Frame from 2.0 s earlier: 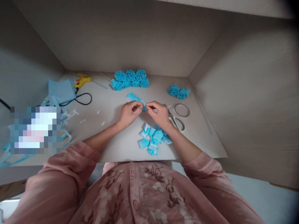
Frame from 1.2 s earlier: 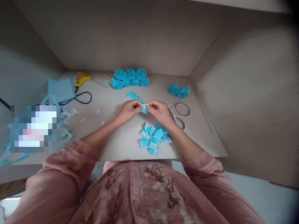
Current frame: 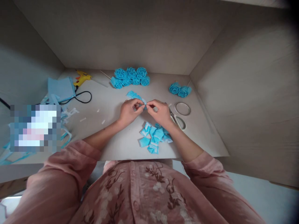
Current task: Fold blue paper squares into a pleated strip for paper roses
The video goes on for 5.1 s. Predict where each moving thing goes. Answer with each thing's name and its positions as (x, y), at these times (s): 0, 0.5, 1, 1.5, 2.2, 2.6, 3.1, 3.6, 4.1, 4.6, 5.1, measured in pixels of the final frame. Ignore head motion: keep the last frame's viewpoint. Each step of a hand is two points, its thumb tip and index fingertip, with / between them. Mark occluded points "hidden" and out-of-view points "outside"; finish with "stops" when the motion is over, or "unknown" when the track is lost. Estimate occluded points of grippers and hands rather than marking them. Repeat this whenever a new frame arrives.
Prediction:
pleated blue paper strip: (135, 96) (135, 96) (135, 96) (135, 96) (135, 96) (135, 96) (135, 96) (135, 96) (145, 103) (157, 111) (158, 105)
folded blue paper petal: (145, 106) (145, 107) (145, 107) (145, 107) (145, 107) (150, 99) (153, 98) (155, 98) (157, 96) (153, 98) (157, 94)
white tape backing scrap: hidden hidden hidden hidden hidden (120, 96) (86, 135) stops
left hand: (143, 106)/(143, 106) (143, 106)/(143, 107) (143, 106)/(143, 107) (142, 106)/(144, 107) (142, 105)/(143, 106) (117, 97)/(117, 101) (91, 120)/(93, 112) unknown
right hand: (148, 106)/(146, 108) (147, 107)/(145, 109) (147, 107)/(145, 109) (147, 107)/(145, 109) (147, 106)/(146, 108) (153, 99)/(153, 100) (157, 98)/(156, 96) (158, 97)/(156, 94) (159, 96)/(158, 95) (157, 98)/(156, 96) (161, 95)/(161, 93)

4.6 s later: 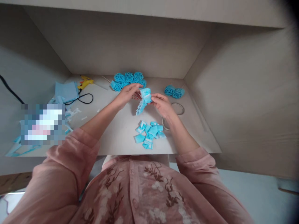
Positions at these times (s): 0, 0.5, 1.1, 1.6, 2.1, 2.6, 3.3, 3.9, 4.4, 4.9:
pleated blue paper strip: (143, 102) (146, 99) (130, 89) (131, 90) (132, 92) (133, 92) (134, 92) (136, 92) (139, 93) (138, 93)
folded blue paper petal: (148, 98) (151, 95) (141, 108) (140, 107) (141, 107) (141, 108) stops
left hand: (142, 86)/(143, 90) (142, 105)/(140, 110) (135, 97)/(135, 102) (137, 98)/(137, 103) (137, 99)/(138, 104) (141, 105)/(139, 102) (141, 105)/(139, 102) (139, 104)/(137, 97) stops
right hand: (150, 98)/(150, 97) (154, 95)/(155, 94) (142, 105)/(142, 100) (142, 106)/(142, 101) (143, 105)/(143, 101) (142, 105)/(143, 101) (141, 105)/(143, 93) (143, 102)/(143, 95) (141, 106)/(140, 98) (141, 106)/(140, 100)

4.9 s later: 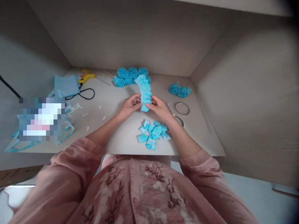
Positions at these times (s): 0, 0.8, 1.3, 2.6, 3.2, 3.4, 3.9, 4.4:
pleated blue paper strip: (145, 91) (147, 93) (146, 95) (147, 95) (145, 94) (146, 94) (146, 97) (146, 97)

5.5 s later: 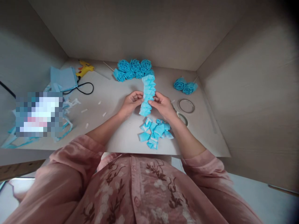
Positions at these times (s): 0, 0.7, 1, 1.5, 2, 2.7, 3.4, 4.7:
pleated blue paper strip: (149, 95) (150, 97) (148, 98) (148, 101) (147, 102) (146, 103) (146, 104) (142, 100)
left hand: (147, 100)/(144, 96) (144, 94)/(145, 97) (147, 98)/(145, 100) (146, 96)/(144, 101) (146, 99)/(143, 101) (145, 96)/(143, 98) (146, 95)/(141, 98) (138, 90)/(133, 90)
right hand: (148, 101)/(148, 98) (151, 98)/(152, 94) (150, 99)/(149, 92) (151, 98)/(150, 91) (153, 96)/(150, 93) (151, 97)/(149, 91) (152, 95)/(149, 89) (149, 120)/(143, 121)

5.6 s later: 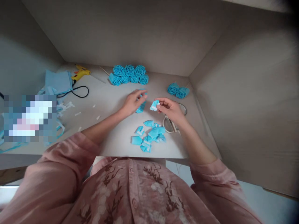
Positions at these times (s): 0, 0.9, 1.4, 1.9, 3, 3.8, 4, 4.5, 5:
pleated blue paper strip: (141, 106) (140, 96) stops
folded blue paper petal: (155, 106) (144, 104) (147, 100) (148, 103) (146, 102) (144, 104) (144, 104) (147, 101) (147, 104)
left hand: (145, 96)/(147, 92) (145, 102)/(140, 107) (144, 106)/(144, 107) (145, 109)/(144, 109) (145, 103)/(142, 103) (146, 108)/(141, 111) (146, 107)/(142, 110) (145, 106)/(144, 108) (145, 108)/(145, 107)
right hand: (156, 106)/(154, 101) (147, 106)/(148, 109) (149, 106)/(149, 109) (148, 108)/(148, 110) (149, 106)/(149, 108) (146, 109)/(147, 111) stops

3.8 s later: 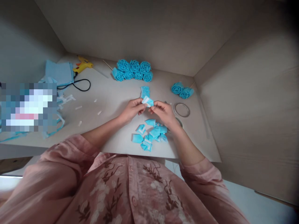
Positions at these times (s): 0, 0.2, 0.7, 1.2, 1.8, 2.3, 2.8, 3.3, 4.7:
folded blue paper petal: (148, 101) (148, 102) (150, 99) (151, 102) (150, 103) (155, 96) (150, 98) (149, 100) (149, 106)
white tape backing scrap: hidden hidden hidden hidden hidden (130, 83) (102, 91) stops
left hand: (149, 105)/(144, 108) (150, 105)/(145, 108) (149, 104)/(147, 105) (148, 106)/(148, 105) (146, 104)/(147, 106) (128, 84)/(126, 87) (105, 92)/(106, 83) (148, 99)/(145, 101) (147, 104)/(147, 106)
right hand: (150, 107)/(150, 110) (150, 106)/(151, 109) (151, 104)/(151, 107) (151, 106)/(150, 108) (151, 107)/(151, 109) (157, 101)/(157, 104) (152, 103)/(153, 105) (152, 104)/(150, 105) (151, 106)/(149, 108)

